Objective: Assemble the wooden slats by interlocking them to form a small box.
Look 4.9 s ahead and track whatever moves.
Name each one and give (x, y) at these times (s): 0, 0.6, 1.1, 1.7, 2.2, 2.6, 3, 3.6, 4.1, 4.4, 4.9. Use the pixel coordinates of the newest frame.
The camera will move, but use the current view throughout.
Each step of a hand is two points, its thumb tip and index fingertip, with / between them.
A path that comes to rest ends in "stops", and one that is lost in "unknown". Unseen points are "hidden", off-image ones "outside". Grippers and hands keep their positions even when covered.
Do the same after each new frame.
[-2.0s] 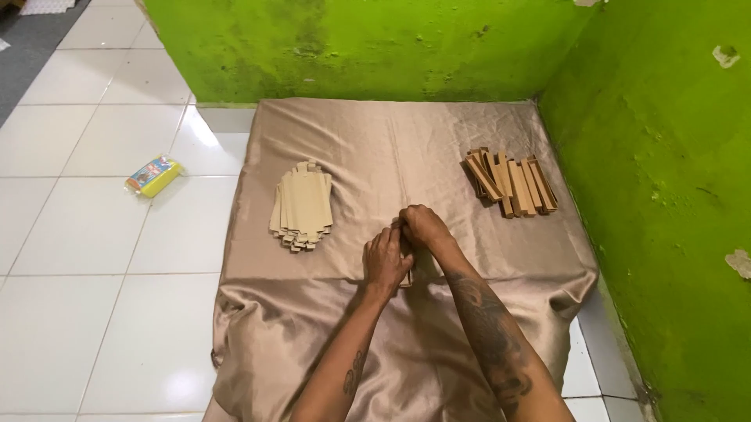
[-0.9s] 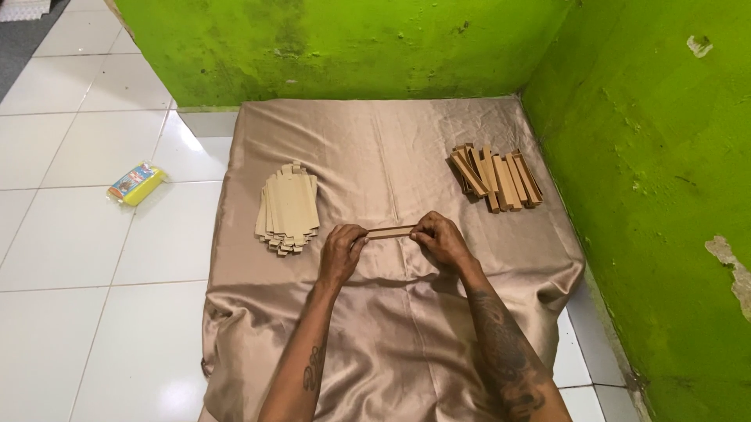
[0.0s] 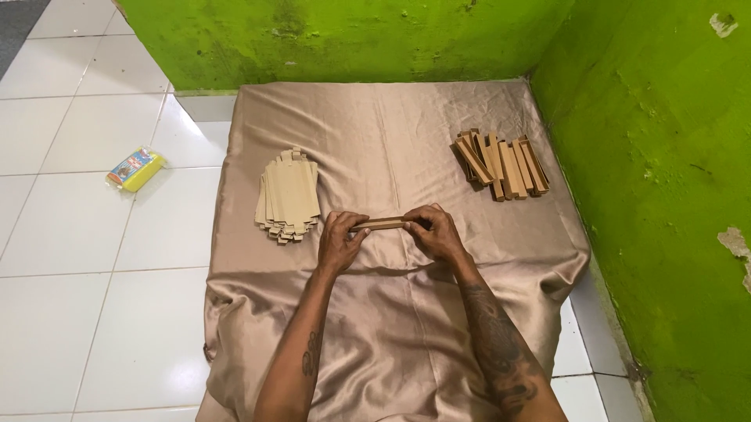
narrow folded cardboard box: (384, 223) (381, 225) (376, 218) (373, 215) (372, 215) (372, 215) (375, 215) (497, 165) (476, 177) stops
left hand: (368, 231)/(369, 218) (368, 230)/(371, 224) (354, 227)/(356, 210) (356, 227)/(348, 206) (351, 225)/(347, 210) (358, 227)/(352, 208) (353, 226)/(345, 203) (354, 224)/(351, 209) (360, 224)/(340, 211) (353, 220)/(333, 207) (309, 241)/(293, 225)
right hand: (406, 228)/(402, 220) (391, 231)/(391, 222) (401, 230)/(400, 211) (408, 224)/(414, 204) (409, 223)/(412, 204) (403, 227)/(404, 205) (403, 221)/(404, 207) (505, 179)/(530, 173) (309, 213)/(315, 195) (310, 219)/(331, 191) (312, 206)/(334, 192)

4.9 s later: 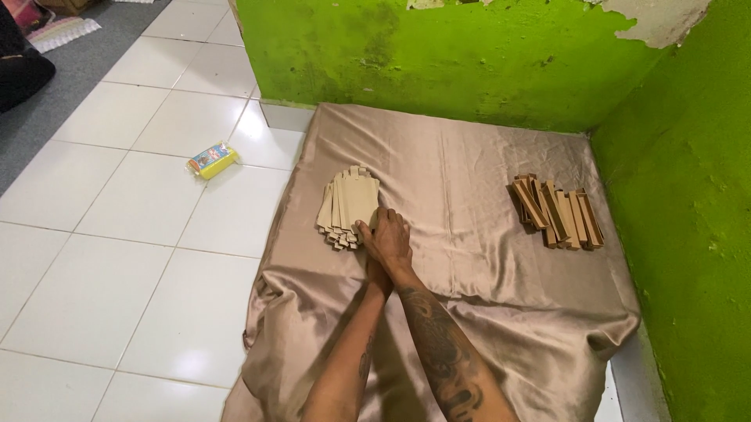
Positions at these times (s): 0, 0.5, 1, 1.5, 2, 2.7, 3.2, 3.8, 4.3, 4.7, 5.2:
flat tabbed cardboard box blank: (360, 203) (360, 203) (355, 205) (369, 204) (415, 241) (414, 263) (409, 264) (412, 255) (410, 261) (411, 268) (407, 274)
left hand: (346, 256)/(334, 238) (325, 274)/(316, 255) (388, 249)/(380, 230) (388, 255)/(388, 240) (374, 234)/(382, 233) (393, 228)/(392, 239) (388, 228)/(387, 238) (390, 233)/(389, 239) (391, 246)/(388, 232) (391, 236)/(391, 238) (402, 246)/(395, 241)
right hand: (356, 224)/(378, 214) (358, 231)/(378, 212) (372, 220)/(376, 221) (396, 210)/(391, 208) (446, 240)/(440, 239) (438, 254)/(432, 252) (428, 260)/(436, 247) (441, 254)/(448, 246) (434, 262)/(435, 247) (438, 265)/(431, 257) (431, 263)/(435, 244)

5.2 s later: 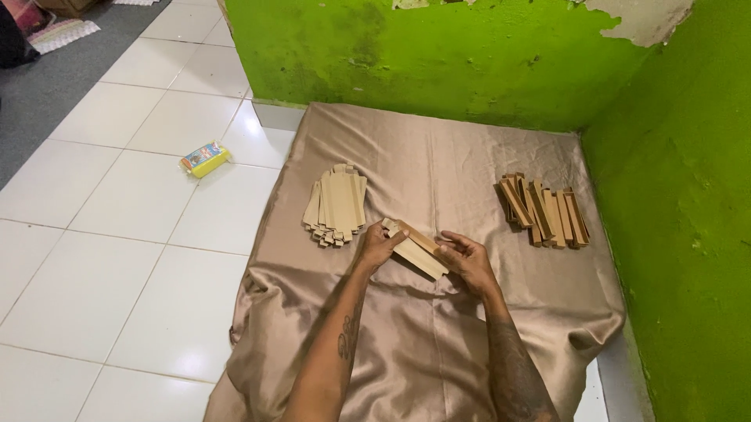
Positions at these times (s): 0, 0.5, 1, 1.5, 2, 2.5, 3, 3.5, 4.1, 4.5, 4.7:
flat tabbed cardboard box blank: (418, 250) (418, 249) (418, 255) (419, 260) (421, 265) (422, 262) (417, 261) (422, 247) stops
left hand: (410, 233)/(402, 228) (401, 236)/(395, 228) (409, 244)/(410, 234) (414, 254)/(416, 246) (419, 252)/(418, 252) (403, 247)/(402, 250) (398, 244)/(403, 250) (393, 234)/(404, 228) (398, 258)/(401, 250) (400, 257)/(401, 253) (399, 245)/(400, 248)
right hand: (438, 250)/(442, 232) (436, 250)/(437, 248) (434, 252)/(434, 247) (432, 255)/(431, 248) (429, 257)/(429, 255) (443, 257)/(442, 254) (450, 264)/(438, 250) (456, 241)/(451, 226) (438, 270)/(435, 260) (438, 267)/(438, 261) (442, 258)/(440, 257)

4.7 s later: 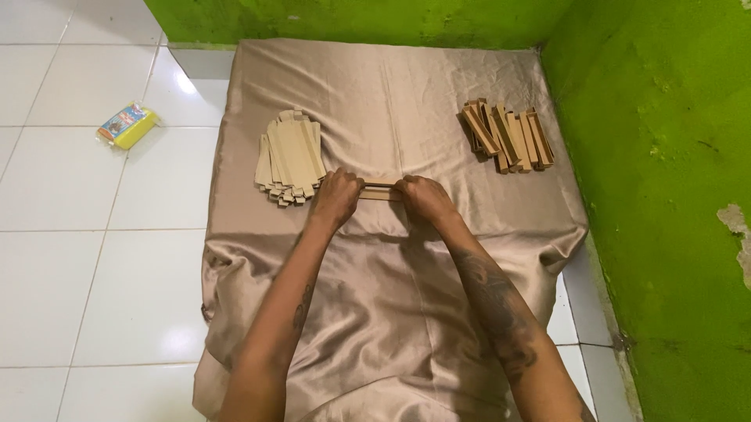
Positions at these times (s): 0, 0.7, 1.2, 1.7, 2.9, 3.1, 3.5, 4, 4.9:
left hand: (357, 190)/(359, 192) (361, 213)/(367, 192) (377, 210)/(371, 189) (373, 208)/(368, 186) (380, 205)/(373, 182) (379, 206)/(374, 186) (374, 209)/(365, 188) (372, 209)/(361, 190) (371, 188)/(378, 190)
right hand: (401, 195)/(399, 195) (396, 206)/(382, 191) (394, 203)/(389, 188) (393, 203)/(392, 187) (392, 206)/(385, 183) (392, 206)/(384, 185) (395, 204)/(401, 191) (396, 206)/(398, 197) (392, 196)/(394, 193)

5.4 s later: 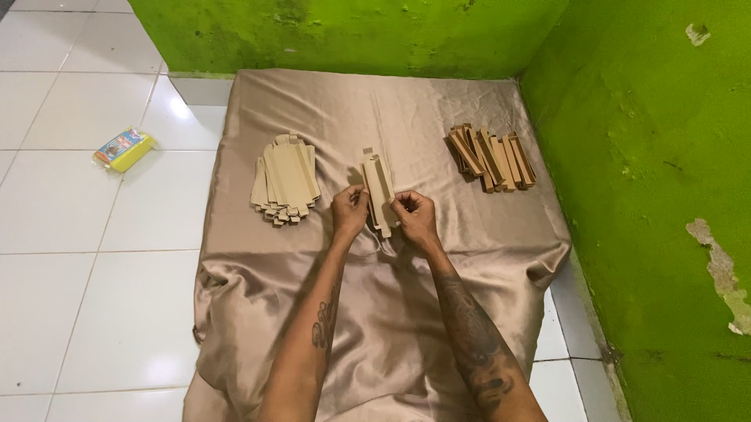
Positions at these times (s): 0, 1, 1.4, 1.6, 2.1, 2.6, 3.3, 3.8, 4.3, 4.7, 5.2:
flat tabbed cardboard box blank: (378, 193) (372, 199) (377, 212) (381, 224) (379, 232) (378, 236) (372, 237) (372, 232) (373, 233) (373, 235) (380, 208)
left hand: (363, 191)/(367, 189) (365, 202)/(367, 199) (370, 218)/(365, 189) (375, 229)/(376, 189) (371, 211)/(373, 199) (373, 206)/(374, 200) (374, 202)/(371, 197) (378, 196)/(372, 208) (374, 202)/(374, 204) (373, 202)/(373, 203) (371, 207)/(363, 188)
right hand: (388, 201)/(391, 200) (387, 211)/(389, 198) (393, 212)/(393, 187) (396, 218)/(393, 187) (388, 214)/(385, 200) (384, 202)/(384, 202) (387, 209)/(385, 210) (386, 206)/(384, 207) (388, 206)/(387, 210) (385, 205)/(386, 210) (400, 181)/(404, 169)

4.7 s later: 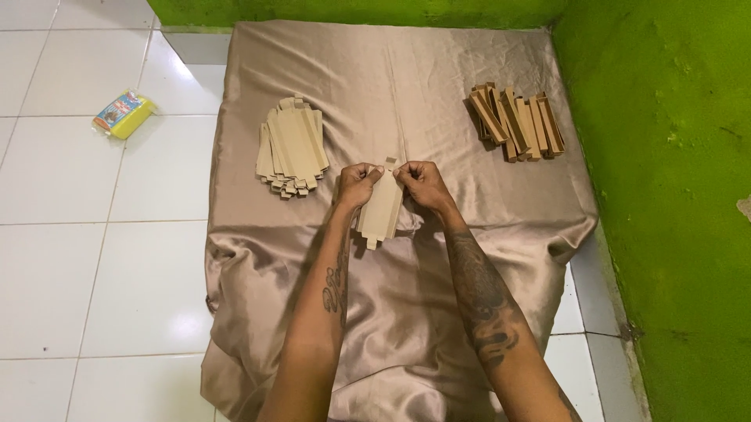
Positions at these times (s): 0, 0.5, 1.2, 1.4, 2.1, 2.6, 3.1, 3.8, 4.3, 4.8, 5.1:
flat tabbed cardboard box blank: (380, 205) (388, 176) (390, 165) (392, 160) (384, 156) stops
left hand: (381, 169)/(381, 171) (378, 175)/(370, 154) (374, 192)/(380, 156) (380, 201)/(385, 174) (376, 187)/(374, 171) (378, 190)/(383, 175) (379, 190)/(384, 173) (382, 182)/(383, 174) (384, 195)/(386, 176) (381, 183)/(376, 168) (379, 184)/(375, 169)
right hand: (393, 173)/(394, 178) (409, 147)/(415, 133) (400, 204)/(395, 172) (400, 193)/(400, 169) (399, 196)/(396, 164) (393, 189)/(391, 181) (392, 191)/(388, 183) (386, 201)/(384, 182) (386, 184)/(389, 183) (383, 188)/(385, 184) (383, 192)/(388, 183)

